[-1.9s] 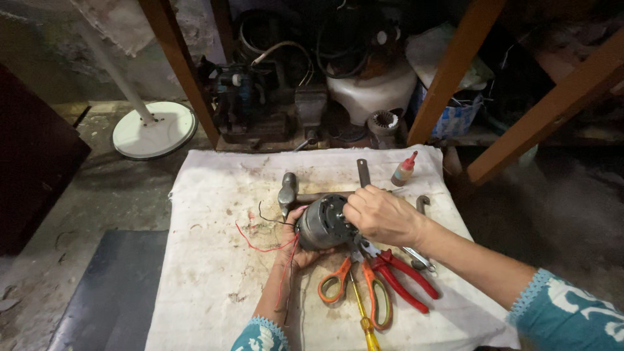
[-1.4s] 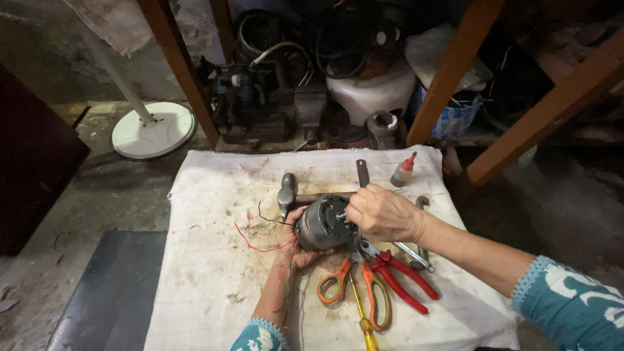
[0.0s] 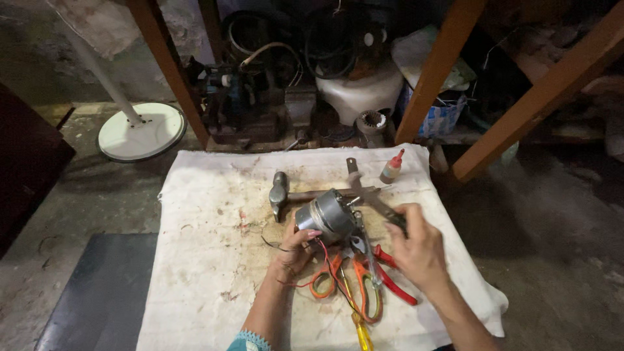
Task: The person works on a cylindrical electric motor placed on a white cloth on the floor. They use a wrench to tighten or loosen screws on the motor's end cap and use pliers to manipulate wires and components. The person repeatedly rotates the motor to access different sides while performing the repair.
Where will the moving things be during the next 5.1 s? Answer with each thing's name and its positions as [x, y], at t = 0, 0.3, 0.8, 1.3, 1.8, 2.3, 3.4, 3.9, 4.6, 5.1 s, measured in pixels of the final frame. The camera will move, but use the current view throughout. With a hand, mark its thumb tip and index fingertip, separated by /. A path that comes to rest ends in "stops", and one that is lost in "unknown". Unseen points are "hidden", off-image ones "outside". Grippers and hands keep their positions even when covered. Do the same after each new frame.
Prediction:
dark metal bar tool with hooked ends: [382, 208] [334, 229] [319, 227] [325, 216] [324, 220] [363, 226] [346, 263] [340, 234] [395, 200] [363, 207]
left hand: [316, 231]/[315, 204] [314, 230]/[317, 208] [315, 230]/[308, 209] [316, 231]/[309, 207] [316, 235]/[314, 210] [288, 215]/[314, 206] [285, 216]/[328, 219] [284, 212]/[328, 213] [329, 256]/[315, 199] [339, 247]/[315, 196]
right hand: [391, 224]/[399, 215] [351, 244]/[356, 233] [336, 246]/[335, 232] [346, 239]/[348, 226] [347, 246]/[349, 235] [371, 247]/[379, 228] [356, 260]/[354, 249] [355, 251]/[350, 236] [394, 221]/[402, 203] [364, 225]/[363, 206]

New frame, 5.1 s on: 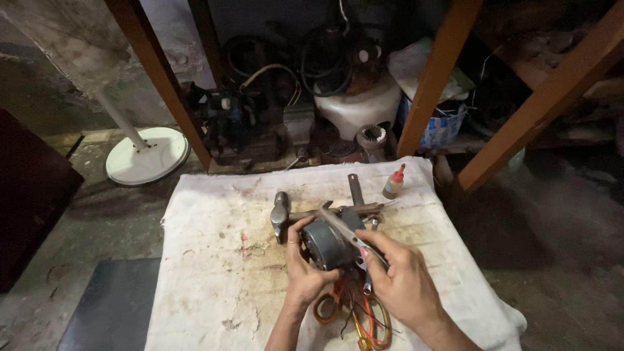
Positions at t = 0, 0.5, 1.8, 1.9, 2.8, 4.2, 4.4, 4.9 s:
grey cylindrical electric motor with wires: [331, 241] [337, 244] [321, 254] [317, 251] [300, 242] [321, 243] stops
dark metal bar tool with hooked ends: [353, 238] [376, 219] [381, 260] [375, 260] [362, 247] [402, 263] stops
left hand: [340, 272]/[313, 220] [339, 273]/[318, 223] [315, 259]/[338, 241] [314, 258]/[333, 240] [297, 245]/[316, 225] [293, 236]/[315, 225] stops
right hand: [362, 249]/[360, 230] [377, 237]/[375, 214] [379, 285]/[381, 262] [373, 288]/[377, 263] [364, 269]/[368, 253] [347, 235]/[341, 227] [336, 234]/[341, 228] [350, 237]/[344, 228]

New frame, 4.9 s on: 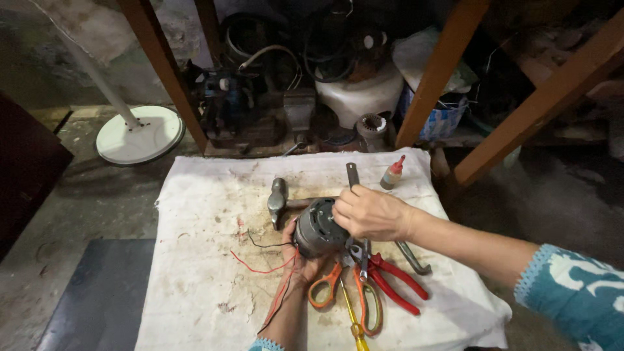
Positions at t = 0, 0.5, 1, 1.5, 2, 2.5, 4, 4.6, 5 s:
grey cylindrical electric motor with wires: [322, 227] [321, 228] [329, 230] [325, 229] [318, 220] [322, 227] [329, 231] [342, 232] [340, 231]
dark metal bar tool with hooked ends: [406, 251] [406, 251] [406, 251] [406, 251] [397, 237] [405, 234] [382, 216] [383, 208] [372, 205]
left hand: [293, 220]/[317, 209] [293, 220]/[317, 209] [302, 225]/[316, 213] [296, 222]/[308, 212] [307, 232]/[312, 211] [314, 237]/[307, 210] [295, 224]/[307, 208] [302, 216]/[313, 205] [340, 272]/[310, 196]
right hand: [351, 223]/[346, 214] [345, 226]/[346, 222] [359, 224]/[363, 228] [352, 216]/[352, 211] [393, 245]/[410, 230] [411, 233]/[412, 235] [367, 225]/[365, 218] [374, 215]/[369, 209] [380, 217]/[356, 214]

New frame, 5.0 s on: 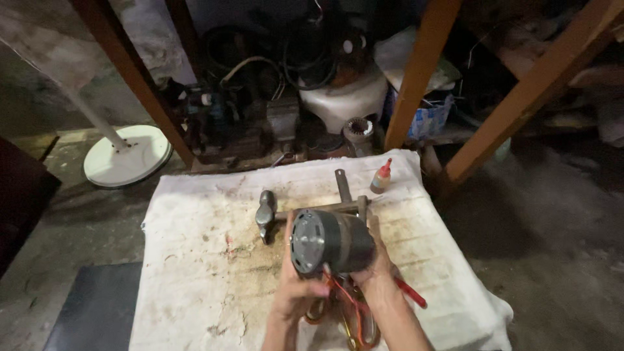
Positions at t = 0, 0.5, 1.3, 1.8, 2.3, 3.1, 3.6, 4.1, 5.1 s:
grey cylindrical electric motor with wires: [331, 242] [337, 247] [315, 226] [316, 226] [316, 229] [316, 228] [320, 226] [328, 220] [325, 233]
dark metal bar tool with hooked ends: [363, 213] [364, 219] [366, 233] [389, 215] [403, 206] [420, 216] [374, 233] [343, 254] [388, 218]
left hand: [329, 290]/[296, 209] [348, 286]/[327, 225] [333, 257]/[302, 208] [334, 254]/[302, 209] [334, 255]/[302, 208] [333, 254]/[303, 207] [340, 257]/[305, 206] [347, 233]/[298, 207] [345, 259]/[305, 210]
right hand: [374, 222]/[350, 220] [358, 229]/[344, 230] [395, 252]/[383, 232] [406, 233]/[399, 217] [400, 222]/[400, 214] [409, 236]/[407, 223] [382, 245]/[381, 235] [348, 277]/[356, 263] [393, 240]/[400, 223]

